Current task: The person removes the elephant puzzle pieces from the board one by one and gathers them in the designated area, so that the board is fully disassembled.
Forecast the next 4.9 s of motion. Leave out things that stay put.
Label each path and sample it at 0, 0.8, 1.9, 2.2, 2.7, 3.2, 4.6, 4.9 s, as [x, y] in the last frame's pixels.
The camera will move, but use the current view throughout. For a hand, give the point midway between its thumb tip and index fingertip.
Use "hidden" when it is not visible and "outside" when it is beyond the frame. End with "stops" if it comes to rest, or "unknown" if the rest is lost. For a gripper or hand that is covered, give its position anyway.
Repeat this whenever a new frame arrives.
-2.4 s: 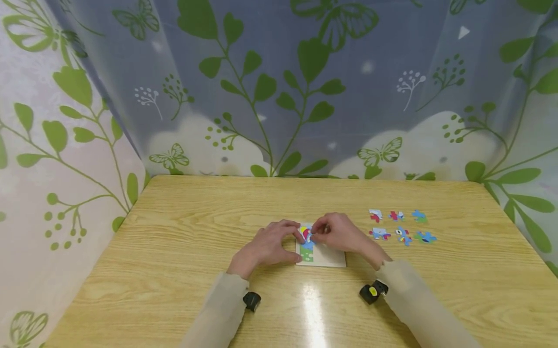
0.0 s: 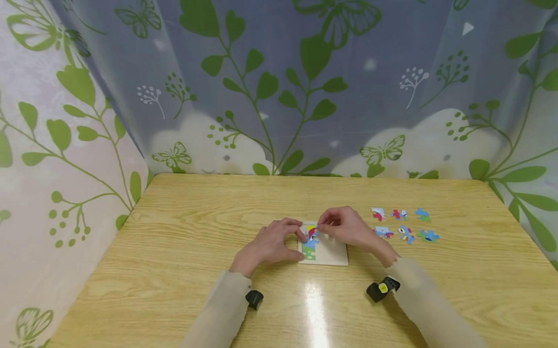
yellow and red puzzle piece: [312, 233] [334, 232] [375, 247] [382, 251] [386, 252] [386, 252] hidden [387, 251]
right hand: [316, 224] [336, 226] [376, 238] [381, 240] [384, 240] [381, 238] [320, 235] [316, 236]

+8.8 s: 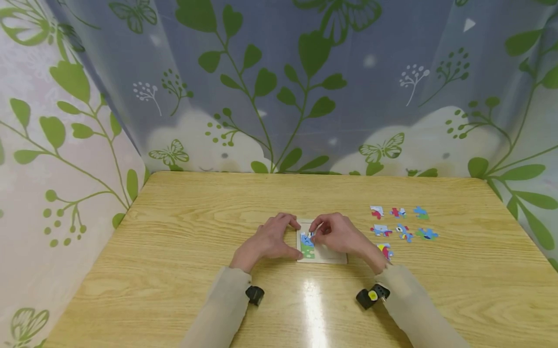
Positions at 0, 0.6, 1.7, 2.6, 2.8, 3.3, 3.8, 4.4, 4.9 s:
light blue puzzle piece: [307, 239] [307, 239] [307, 238] [309, 238] [312, 239] [321, 239] [336, 241] [361, 242] [384, 240]
right hand: [311, 233] [310, 233] [310, 232] [313, 231] [316, 231] [326, 232] [339, 233] [364, 235] [386, 234]

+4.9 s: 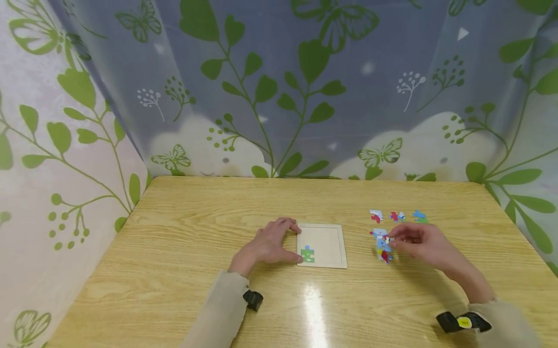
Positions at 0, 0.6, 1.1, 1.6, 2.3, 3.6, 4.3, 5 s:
light blue puzzle piece: [384, 244] [406, 250] [409, 255] stops
right hand: [385, 237] [406, 242] [408, 246] [408, 246] [406, 243] [363, 245] [340, 245] [319, 248]

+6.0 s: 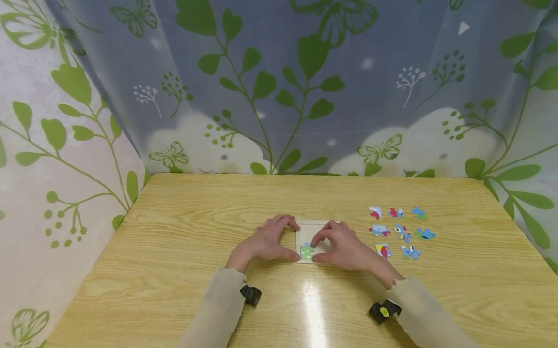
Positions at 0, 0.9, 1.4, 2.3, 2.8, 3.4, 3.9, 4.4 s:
green puzzle piece: [307, 251] [307, 251] [316, 248] [373, 245] [407, 247] [431, 253] stops
right hand: [311, 250] [312, 245] [321, 241] [374, 237] [406, 239] [429, 245] stops

